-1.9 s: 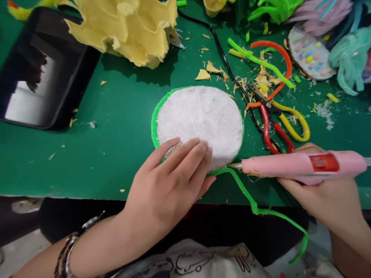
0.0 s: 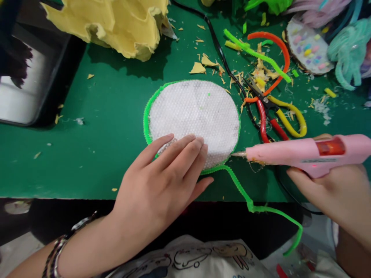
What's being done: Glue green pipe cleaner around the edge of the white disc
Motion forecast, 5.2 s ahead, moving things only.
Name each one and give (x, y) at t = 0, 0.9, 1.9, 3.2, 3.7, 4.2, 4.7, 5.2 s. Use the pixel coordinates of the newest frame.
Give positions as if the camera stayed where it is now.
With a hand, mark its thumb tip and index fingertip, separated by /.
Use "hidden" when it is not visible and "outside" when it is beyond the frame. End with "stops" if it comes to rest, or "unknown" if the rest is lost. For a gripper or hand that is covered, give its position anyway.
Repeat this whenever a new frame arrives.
pink hot glue gun: (311, 152) (316, 144) (318, 141) (324, 130) (325, 128) (325, 123) (329, 122) (327, 117)
right hand: (293, 164)/(301, 170) (299, 159)/(309, 168) (296, 155)/(312, 169) (299, 145)/(316, 163) (307, 148)/(324, 162) (311, 148)/(332, 158) (302, 138)/(313, 151) (308, 141)/(330, 153)

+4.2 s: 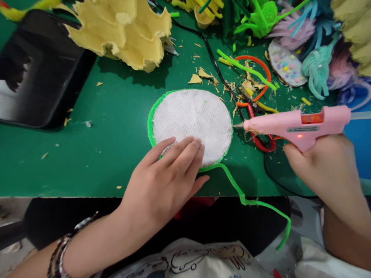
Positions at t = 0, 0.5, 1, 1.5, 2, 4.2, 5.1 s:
pink hot glue gun: (299, 126) (302, 125) (300, 120) (299, 116) (296, 112) hidden (306, 172)
long green pipe cleaner: (230, 175) (230, 175) (230, 175) (230, 175) (230, 175) (230, 175) (214, 165)
white mesh disc: (192, 127) (192, 128) (192, 128) (192, 129) (192, 129) (198, 135) (178, 145)
left hand: (205, 168)/(204, 149) (205, 169)/(204, 149) (204, 169)/(203, 149) (205, 170)/(204, 149) (205, 169)/(203, 148) (205, 178)/(210, 145) (189, 189)/(189, 138)
right hand: (291, 146)/(306, 154) (283, 138)/(292, 149) (288, 140)/(305, 149) (289, 138)/(304, 145) (281, 130)/(292, 138) unknown

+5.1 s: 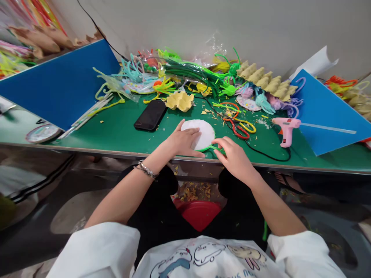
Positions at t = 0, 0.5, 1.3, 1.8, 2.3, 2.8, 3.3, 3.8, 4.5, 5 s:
long green pipe cleaner: (217, 150) (219, 148) (218, 155) (217, 149) (220, 148) (218, 143) (222, 145) (226, 144) stops
left hand: (204, 156)/(202, 134) (209, 145)/(197, 138) (203, 147)/(198, 134) (200, 146)/(199, 134) (200, 148)/(198, 134) (200, 148)/(202, 134) (201, 147)/(202, 134) (201, 146)/(203, 134) (207, 147)/(199, 134) (210, 152)/(200, 133)
right hand: (215, 150)/(211, 146) (218, 144)/(217, 146) (214, 146)/(220, 152) (212, 143)/(219, 148) (220, 143)/(219, 144) (218, 140)/(219, 142) (227, 143)/(224, 144) (239, 135)/(237, 135) (238, 132)/(239, 137) (234, 135)/(236, 135)

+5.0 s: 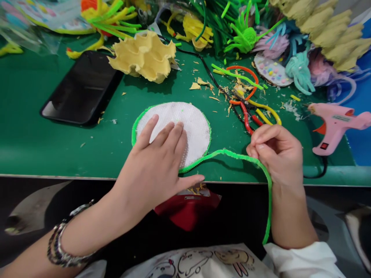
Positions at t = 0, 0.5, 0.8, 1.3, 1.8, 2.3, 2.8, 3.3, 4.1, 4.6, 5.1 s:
long green pipe cleaner: (234, 154) (234, 154) (234, 154) (234, 154) (234, 154) (221, 152) (219, 146) (223, 146) (218, 139) (218, 136) (219, 134)
white mesh disc: (173, 135) (173, 136) (174, 136) (181, 123) stops
left hand: (204, 173)/(186, 132) (204, 173)/(184, 131) (206, 173)/(186, 130) (207, 160)/(195, 117) (190, 150)/(194, 121) (185, 151)/(195, 122) (185, 149)/(195, 122) (185, 148)/(196, 122) (183, 146)/(196, 124) stops
right hand: (253, 144)/(258, 146) (259, 141)/(270, 146) (263, 142)/(265, 147) (260, 149)/(266, 149) (240, 150)/(236, 138) (223, 150)/(225, 154) (221, 144)/(220, 146) (227, 142)/(230, 145) (220, 136)/(225, 138) (218, 132)/(223, 133) (219, 131)/(224, 132)

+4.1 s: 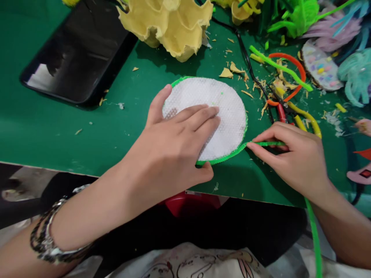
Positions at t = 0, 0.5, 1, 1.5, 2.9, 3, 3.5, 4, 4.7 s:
long green pipe cleaner: (243, 146) (244, 142) (245, 139) (245, 136) (248, 130) (248, 130) (249, 128) (249, 122) (248, 119)
right hand: (249, 144)/(256, 148) (248, 139)/(253, 142) (248, 137)/(254, 139) (247, 135)/(256, 137) (251, 127)/(256, 130) (255, 127)/(255, 129) (253, 121)/(260, 125) (254, 115)/(256, 116) (250, 111)/(251, 113)

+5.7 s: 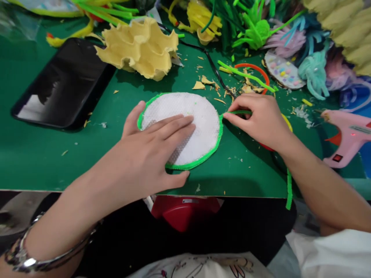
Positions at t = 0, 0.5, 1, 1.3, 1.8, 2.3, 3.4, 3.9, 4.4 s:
white mesh disc: (181, 129) (190, 112) (198, 116) (197, 115) (194, 113) (194, 117) (192, 116) (190, 114) (189, 113)
left hand: (189, 161)/(199, 130) (158, 132)/(174, 115) (217, 184)/(214, 143) (217, 185)/(208, 143) (217, 182)/(209, 145) (215, 187)/(198, 146) (215, 177)/(196, 148) (215, 176)/(194, 147) (213, 174)/(196, 147)
right hand: (225, 115)/(227, 118) (229, 115)/(229, 120) (231, 120)/(231, 124) stops

